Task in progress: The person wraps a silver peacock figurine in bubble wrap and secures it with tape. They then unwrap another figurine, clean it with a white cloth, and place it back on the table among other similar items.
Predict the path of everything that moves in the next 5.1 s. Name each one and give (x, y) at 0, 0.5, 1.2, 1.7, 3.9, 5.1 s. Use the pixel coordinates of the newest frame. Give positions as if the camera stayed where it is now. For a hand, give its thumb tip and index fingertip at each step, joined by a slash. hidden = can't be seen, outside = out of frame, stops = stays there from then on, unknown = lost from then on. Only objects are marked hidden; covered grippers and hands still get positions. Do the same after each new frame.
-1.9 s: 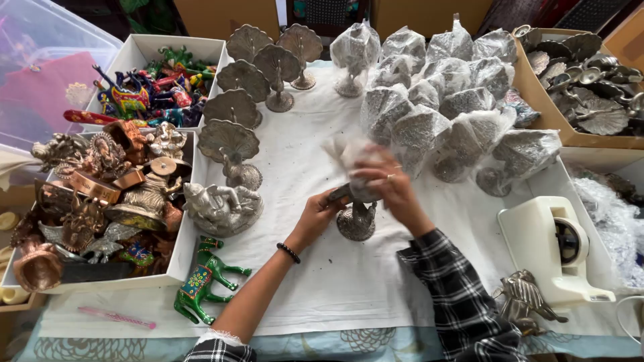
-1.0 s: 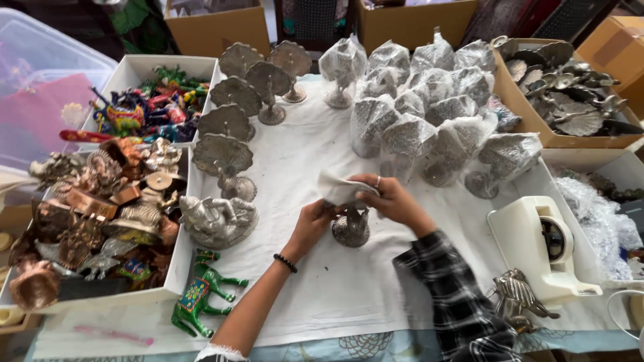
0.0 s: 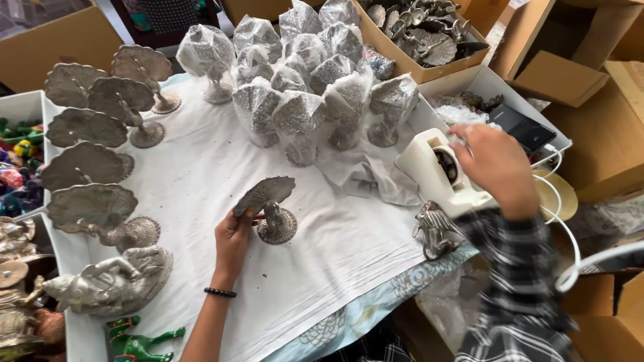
silver peacock figurine: (270, 208) (272, 209) (272, 208) (270, 208) (256, 207) (256, 207)
bubble wrap sheet: hidden (477, 307) (497, 289) (563, 244) (562, 170) (397, 31)
left hand: (252, 212)/(257, 203) (254, 211)/(261, 204) (253, 212)/(259, 205) (251, 213)/(257, 207) (602, 145)/(599, 80) (309, 12)/outside
right hand: (445, 148)/(443, 137) (433, 312)/(439, 296) (551, 266)/(559, 267) outside (634, 122)/(632, 119) unknown

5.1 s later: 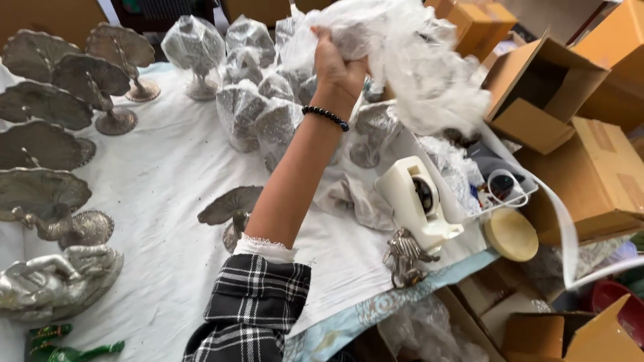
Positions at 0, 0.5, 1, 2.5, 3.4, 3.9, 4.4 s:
bubble wrap sheet: (402, 55) (374, 47) (341, 89) (143, 122) outside (313, 19) (276, 93)
left hand: (319, 25)/(341, 16) (324, 33)/(348, 23) (290, 39)/(317, 38) (133, 146)/(150, 139) (348, 259)/(303, 224) outside (205, 110)/(104, 60)

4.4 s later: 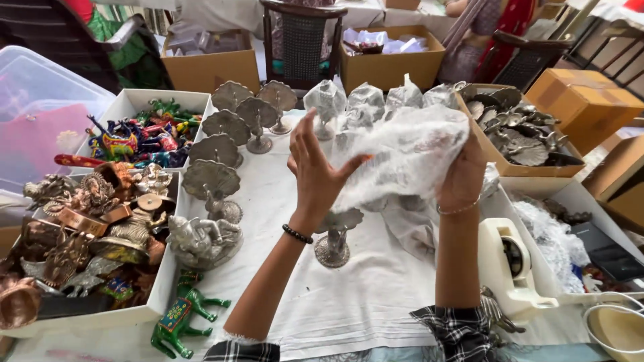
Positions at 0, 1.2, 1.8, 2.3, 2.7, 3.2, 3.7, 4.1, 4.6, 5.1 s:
silver peacock figurine: (334, 236) (334, 236) (334, 236) (334, 236) (334, 236) (334, 236) (346, 240) (353, 223) (350, 258) (350, 261)
bubble wrap sheet: (404, 153) (363, 149) (356, 215) (345, 241) (345, 243) (348, 234) (347, 232) (358, 246) (360, 282) (348, 280)
left hand: (362, 154)/(318, 116) (280, 149)/(285, 148) (284, 252)/(280, 251) (285, 241)/(281, 229) (289, 243)/(291, 234) (315, 223)/(304, 205) (298, 222)/(317, 223) (326, 238)/(346, 232) (320, 279)/(345, 277) (327, 291)/(345, 285)
right hand: (470, 122)/(447, 113) (442, 143)/(435, 146) (446, 266)/(436, 266) (411, 271)/(406, 259) (389, 234)/(388, 232) (372, 225)/(369, 220) (373, 235)/(367, 222) (375, 226)/(369, 220) (394, 224)/(382, 224) (347, 237)/(335, 231)

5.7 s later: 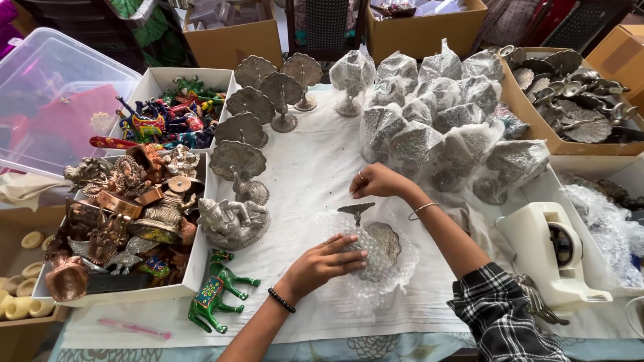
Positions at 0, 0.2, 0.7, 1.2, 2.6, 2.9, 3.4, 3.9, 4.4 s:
silver peacock figurine: (371, 238) (368, 232) (364, 231) (366, 232) (359, 241) (357, 250) (364, 244) (366, 246) (369, 234)
bubble wrap sheet: (372, 256) (371, 258) (375, 256) (375, 252) (364, 238) (363, 248) (368, 240) (370, 242) (384, 234)
left hand: (348, 267)/(367, 264) (343, 260)/(362, 255) (352, 270)/(361, 252) (370, 257)/(383, 240) (340, 193)/(340, 196) (370, 224)/(379, 223) (365, 234)/(370, 234) (373, 251)/(375, 237) (382, 233)/(374, 229)
right hand: (356, 198)/(354, 193) (361, 183)/(357, 179) (398, 229)/(398, 218) (389, 234)/(384, 227) (367, 278)/(374, 247) (371, 281)/(369, 250) (385, 277)/(388, 239) (395, 255)/(394, 251) (513, 256)/(511, 238)

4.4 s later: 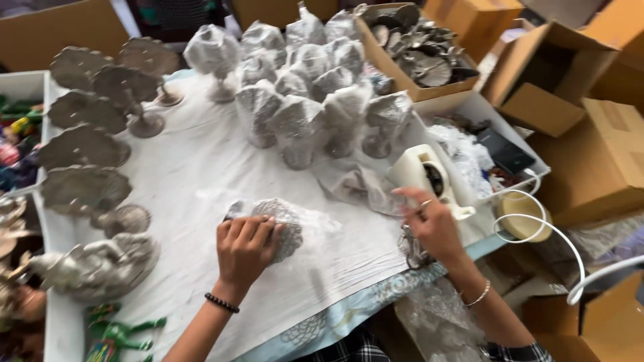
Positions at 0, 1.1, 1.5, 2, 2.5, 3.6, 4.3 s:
silver peacock figurine: (270, 229) (273, 220) (269, 220) (269, 216) (272, 219) (276, 219) (278, 219)
piece of clear tape: hidden (457, 211) (464, 216) (465, 220) (333, 227) (285, 209) (285, 200)
left hand: (281, 225)/(272, 223) (301, 250)/(273, 213) (298, 248)/(271, 213) (297, 244)/(270, 211) (299, 243)/(271, 212) (290, 250)/(272, 210) (292, 244)/(274, 208)
right hand: (402, 207)/(397, 191) (464, 204)/(470, 196) (477, 220)/(485, 206) (470, 224)/(487, 214) (364, 211)/(364, 215) (289, 181)/(292, 194) (282, 188)/(294, 205)

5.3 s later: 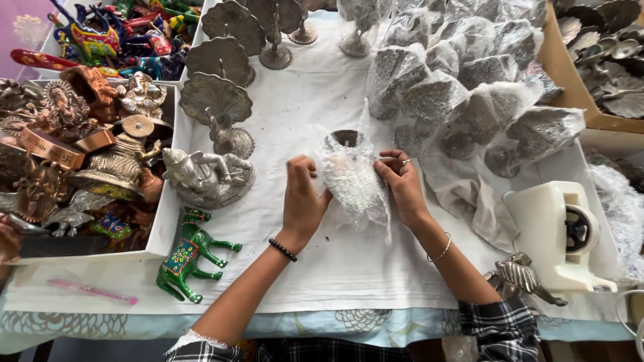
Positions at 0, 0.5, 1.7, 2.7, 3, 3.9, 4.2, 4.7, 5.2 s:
silver peacock figurine: (351, 171) (367, 178) (360, 178) (349, 170) (350, 170) (349, 167) (347, 167) (348, 164) (351, 169)
bubble wrap sheet: (354, 181) (368, 186) (364, 185) (349, 175) (353, 175) (349, 172) (349, 171) (349, 166) (352, 172)
left hand: (334, 183)/(324, 172) (378, 249)/(354, 219) (363, 221)/(362, 215) (353, 209)/(348, 189) (352, 206)/(351, 185) (342, 194)/(339, 181) (347, 197)/(348, 191) (358, 216)/(354, 206) (346, 205)/(355, 198)
right hand: (377, 165)/(379, 155) (391, 160)/(392, 156) (388, 164)/(386, 163) (358, 206)/(367, 201) (366, 191)/(369, 197) (351, 222)/(352, 209) (353, 230)/(358, 227) (363, 202)/(373, 193) (398, 210)/(372, 213)

